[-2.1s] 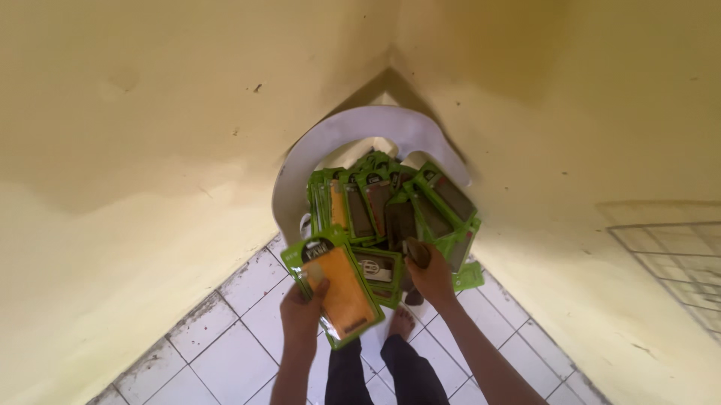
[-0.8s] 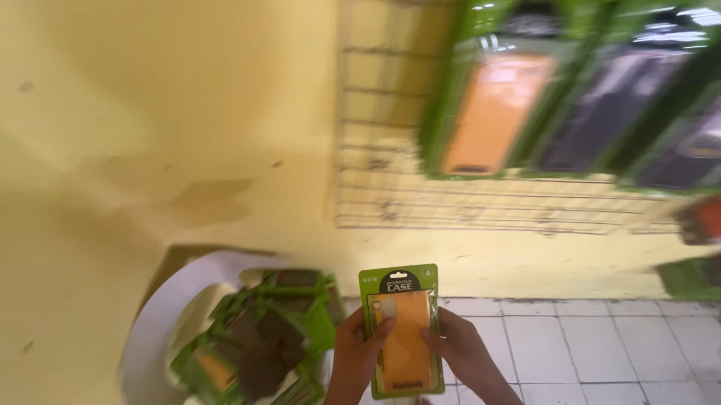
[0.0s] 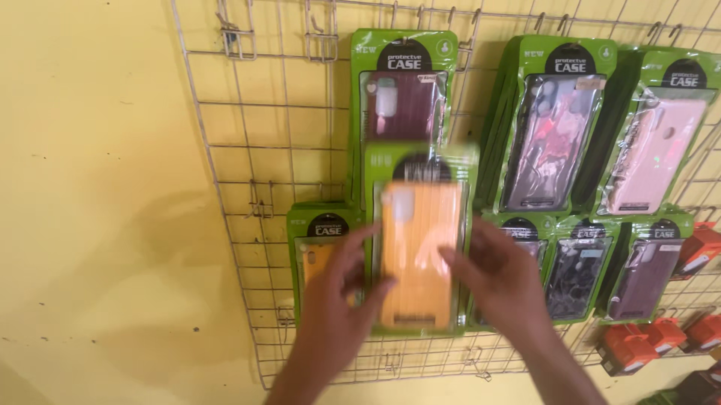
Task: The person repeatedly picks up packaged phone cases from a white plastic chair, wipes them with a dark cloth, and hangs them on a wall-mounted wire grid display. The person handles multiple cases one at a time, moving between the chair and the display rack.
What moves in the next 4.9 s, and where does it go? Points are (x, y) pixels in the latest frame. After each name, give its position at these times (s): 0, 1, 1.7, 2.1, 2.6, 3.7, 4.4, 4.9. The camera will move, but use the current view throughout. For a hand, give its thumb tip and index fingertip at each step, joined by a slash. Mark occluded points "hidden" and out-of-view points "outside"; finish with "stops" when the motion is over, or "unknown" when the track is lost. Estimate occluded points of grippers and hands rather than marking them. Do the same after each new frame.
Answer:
packaged orange phone case: (419, 242) (399, 113) (402, 116) (401, 117) (409, 131) hidden hidden hidden
left hand: (394, 285)/(373, 227) (380, 162)/(363, 102) (380, 169)/(366, 109) (375, 171)/(363, 114) (318, 266)/(297, 220) outside outside outside
right hand: (449, 256)/(468, 225) (428, 128)/(447, 110) (430, 149)/(446, 132) (427, 158)/(448, 142) (438, 269)/(457, 239) outside outside outside

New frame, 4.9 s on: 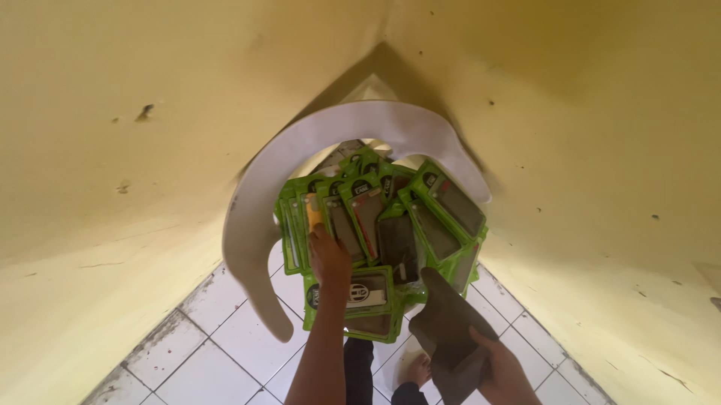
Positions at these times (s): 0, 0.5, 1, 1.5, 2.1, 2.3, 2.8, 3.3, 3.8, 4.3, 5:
dark wiping cloth: (451, 335) (442, 347) (512, 330) outside outside outside hidden hidden outside outside hidden
packaged dark gray phone case: (342, 225) (333, 244) (461, 372) outside outside outside outside outside outside outside outside
left hand: (337, 242)/(320, 227) (323, 257)/(317, 252) (432, 374)/(417, 318) outside outside outside outside outside outside unknown
right hand: (478, 333)/(470, 333) (464, 339)/(452, 331) (501, 377)/(498, 332) outside outside outside unknown

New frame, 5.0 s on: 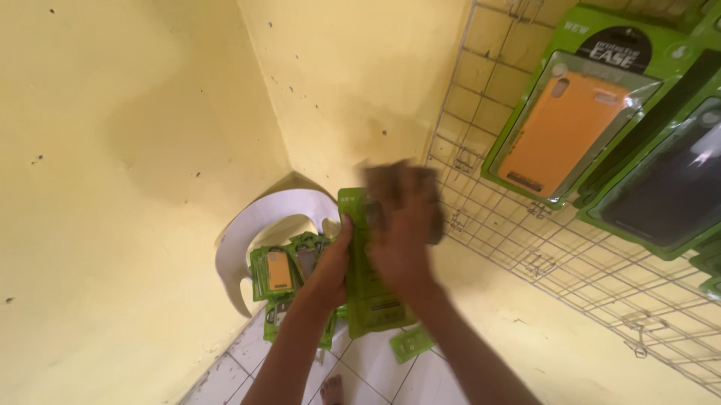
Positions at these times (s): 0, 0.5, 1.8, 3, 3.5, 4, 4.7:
dark wiping cloth: (403, 200) (339, 254) (342, 280) (305, 274) (313, 265) stops
packaged dark gray phone case: (370, 264) (327, 238) (277, 248) (283, 305) (382, 252) (581, 204) outside
left hand: (345, 216)/(381, 219) (293, 206)/(325, 207) (262, 256)/(262, 251) (276, 304)/(275, 302) (371, 244)/(377, 237) (555, 196)/(554, 133) outside
right hand: (374, 210)/(383, 175) (306, 297)/(302, 253) (346, 268)/(350, 264) (310, 289)/(313, 289) (408, 254)/(409, 249) (611, 245)/(639, 210) outside

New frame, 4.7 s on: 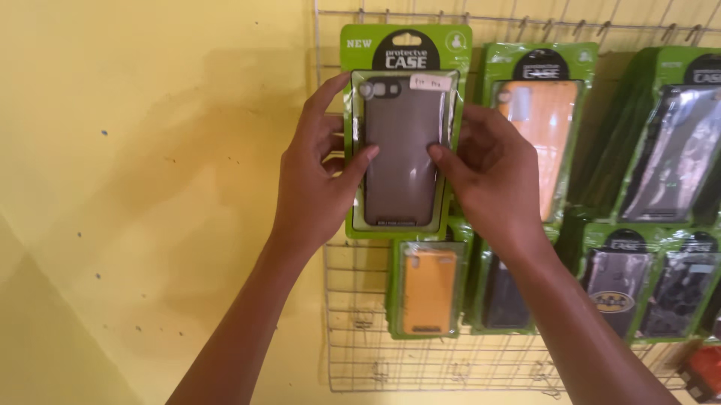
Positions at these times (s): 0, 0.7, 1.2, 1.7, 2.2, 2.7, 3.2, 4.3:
packaged dark gray phone case: (403, 135) (402, 116) (386, 110) (405, 119) hidden hidden hidden hidden
left hand: (375, 150)/(345, 74) (384, 129)/(360, 61) (367, 133)/(345, 73) (327, 216)/(312, 186) outside outside outside outside
right hand: (436, 149)/(452, 113) (434, 129)/(454, 96) (420, 132)/(436, 113) (435, 224)/(454, 187) outside outside outside outside

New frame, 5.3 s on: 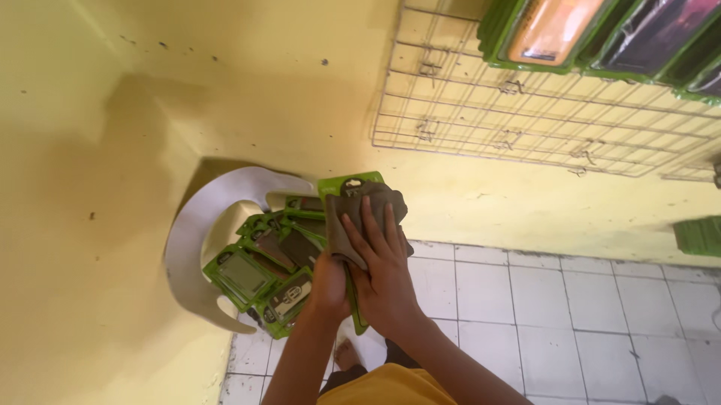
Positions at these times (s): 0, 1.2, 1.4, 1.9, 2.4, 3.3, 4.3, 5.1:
dark wiping cloth: (366, 223) (385, 233) (359, 250) (383, 207) (280, 222) (323, 268) (295, 248) (295, 248)
packaged orange phone case: (356, 247) (343, 239) (330, 223) (307, 258) (295, 259) (222, 278) (287, 324) (513, 181)
left hand: (339, 230)/(364, 216) (323, 220)/(296, 202) (330, 231)/(308, 201) (265, 234)/(285, 224) (242, 227)/(265, 212) (174, 285)/(192, 266) (260, 319)/(274, 311) (480, 193)/(466, 117)
right hand: (354, 259)/(343, 215) (365, 248)/(364, 252) (347, 269)/(350, 236) (387, 213)/(375, 202) (280, 271)/(254, 239) (318, 280)/(308, 265) (302, 282)/(300, 278) (559, 156)/(520, 155)

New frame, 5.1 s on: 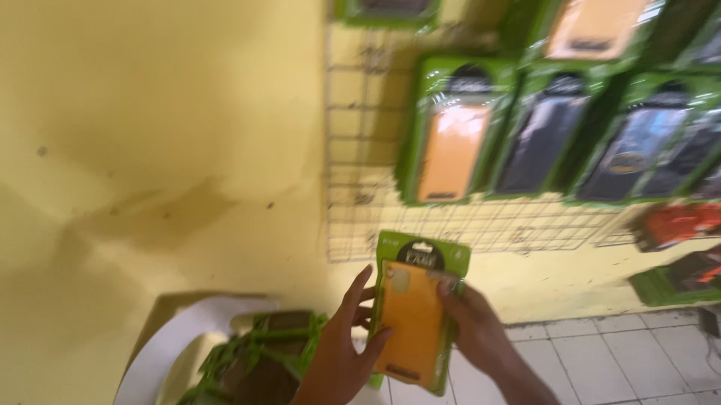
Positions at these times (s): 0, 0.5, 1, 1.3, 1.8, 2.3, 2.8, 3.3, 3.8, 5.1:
dark wiping cloth: (268, 377) (268, 377) (268, 377) (268, 377) (268, 377) (268, 377) (268, 377) (268, 377) (264, 389) (321, 385)
packaged orange phone case: (415, 313) (602, 60) outside outside outside outside hidden hidden hidden hidden
left hand: (386, 329)/(367, 269) (531, 96)/outside outside outside outside outside (261, 358)/(226, 336) outside outside outside
right hand: (448, 287)/(424, 286) (633, 53)/outside outside outside outside outside (342, 321)/(333, 278) (296, 397)/(286, 382) outside/(283, 397) (317, 372)/(314, 374)

